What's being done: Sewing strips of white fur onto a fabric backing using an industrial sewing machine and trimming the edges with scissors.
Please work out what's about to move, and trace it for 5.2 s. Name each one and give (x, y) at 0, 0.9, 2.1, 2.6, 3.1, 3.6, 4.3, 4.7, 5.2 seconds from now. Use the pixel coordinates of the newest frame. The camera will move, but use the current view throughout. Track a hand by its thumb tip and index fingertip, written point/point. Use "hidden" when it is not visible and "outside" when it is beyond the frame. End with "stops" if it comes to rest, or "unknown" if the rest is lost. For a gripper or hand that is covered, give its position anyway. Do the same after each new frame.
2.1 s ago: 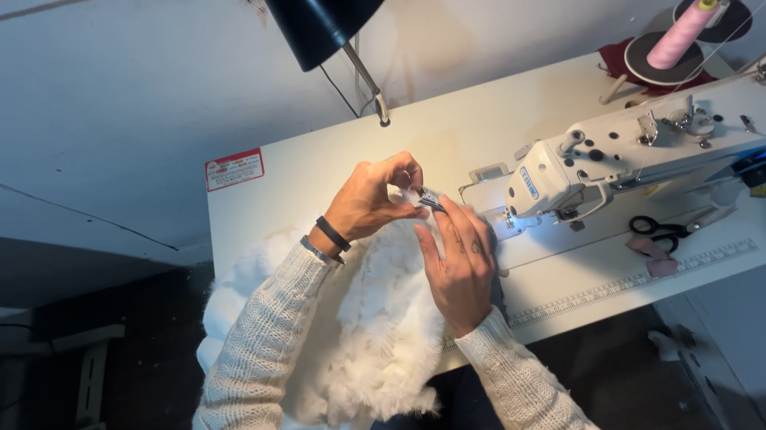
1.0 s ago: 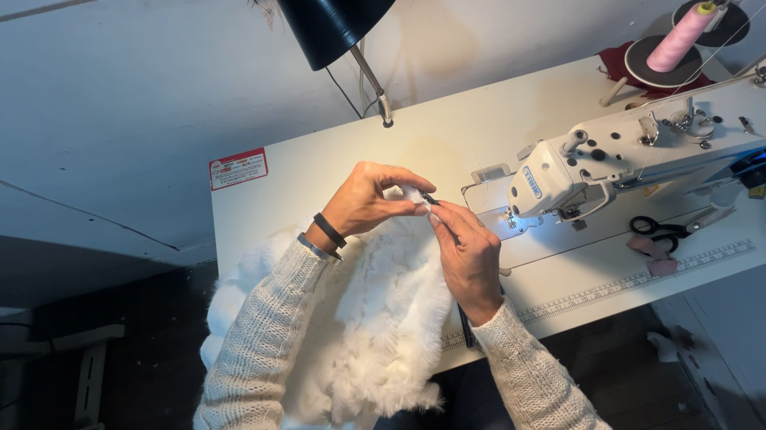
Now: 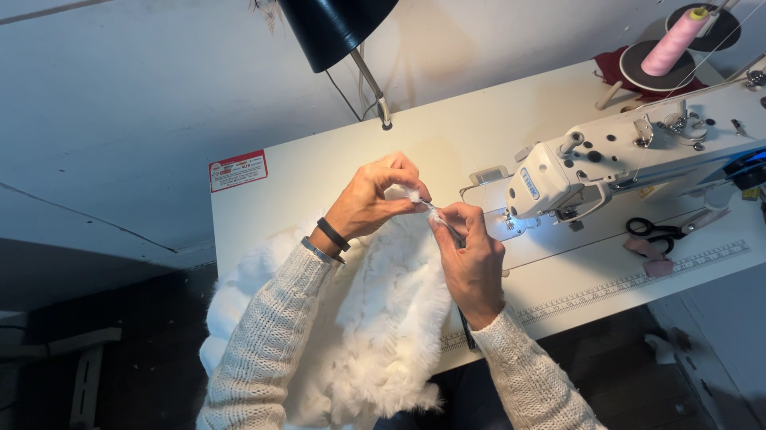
white fur piece on fabric backing: (369, 320) (370, 353) outside outside outside outside outside outside outside
dark grey fabric strip: (452, 232) (461, 271) outside (467, 378) (488, 349) (465, 357) hidden hidden hidden
left hand: (430, 209)/(427, 197) (423, 229)/(425, 214) outside (417, 360)/(429, 357) (429, 330)/(435, 325) (432, 325)/(437, 318) (425, 336)/(433, 321) (432, 353)/(434, 338) (439, 356)/(451, 349)
right hand: (433, 219)/(445, 212) (438, 264)/(444, 253) outside (457, 373)/(458, 330) (522, 374)/(503, 363) (434, 365)/(468, 370) (480, 367)/(479, 360) (479, 389)/(466, 363) (461, 385)/(470, 365)

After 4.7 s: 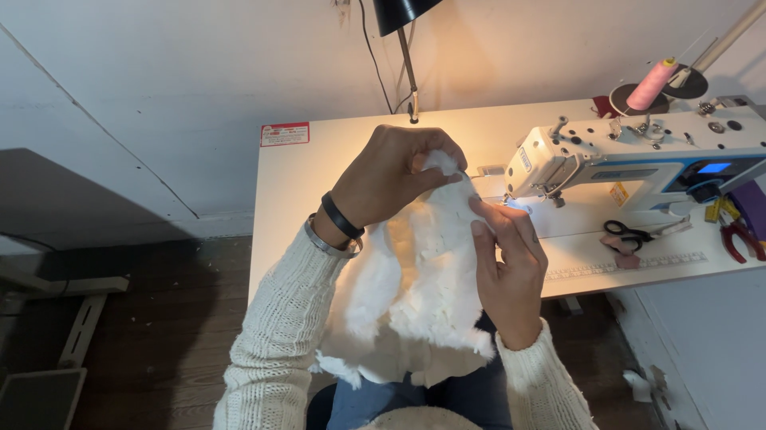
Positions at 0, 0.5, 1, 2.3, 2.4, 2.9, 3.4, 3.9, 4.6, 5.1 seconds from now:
white fur piece on fabric backing: (419, 281) (416, 283) (422, 280) (462, 258) (465, 247) (465, 249) (455, 253) stops
left hand: (452, 174)/(456, 160) (454, 187)/(464, 176) (446, 191)/(453, 179) (496, 211)/(500, 194) (500, 208)/(500, 188) (499, 201)/(491, 187) (494, 204)/(485, 188) (484, 181)/(479, 177) stops
right hand: (477, 221)/(471, 199) (462, 227)/(469, 225) (469, 233)/(480, 227) (518, 232)/(521, 217) (523, 227)/(518, 213) (519, 233)/(509, 212) (516, 222)/(504, 214) (521, 219)/(515, 210) stops

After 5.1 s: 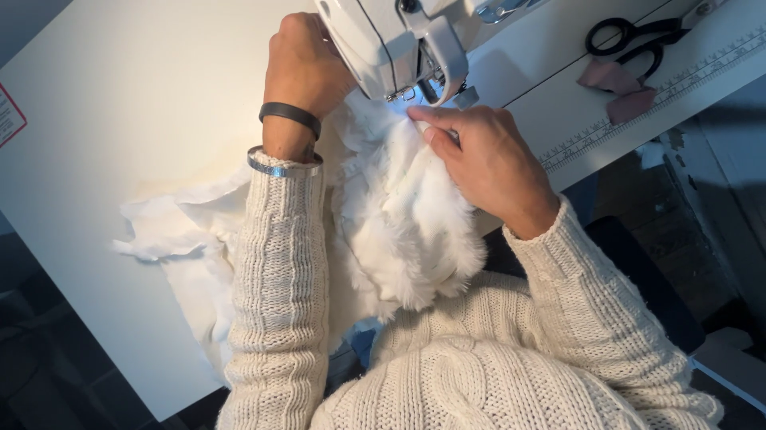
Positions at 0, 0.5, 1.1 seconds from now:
white fur piece on fabric backing: (345, 233) (335, 230) (298, 274)
left hand: (352, 55)/(341, 46) (355, 70)/(343, 37) outside

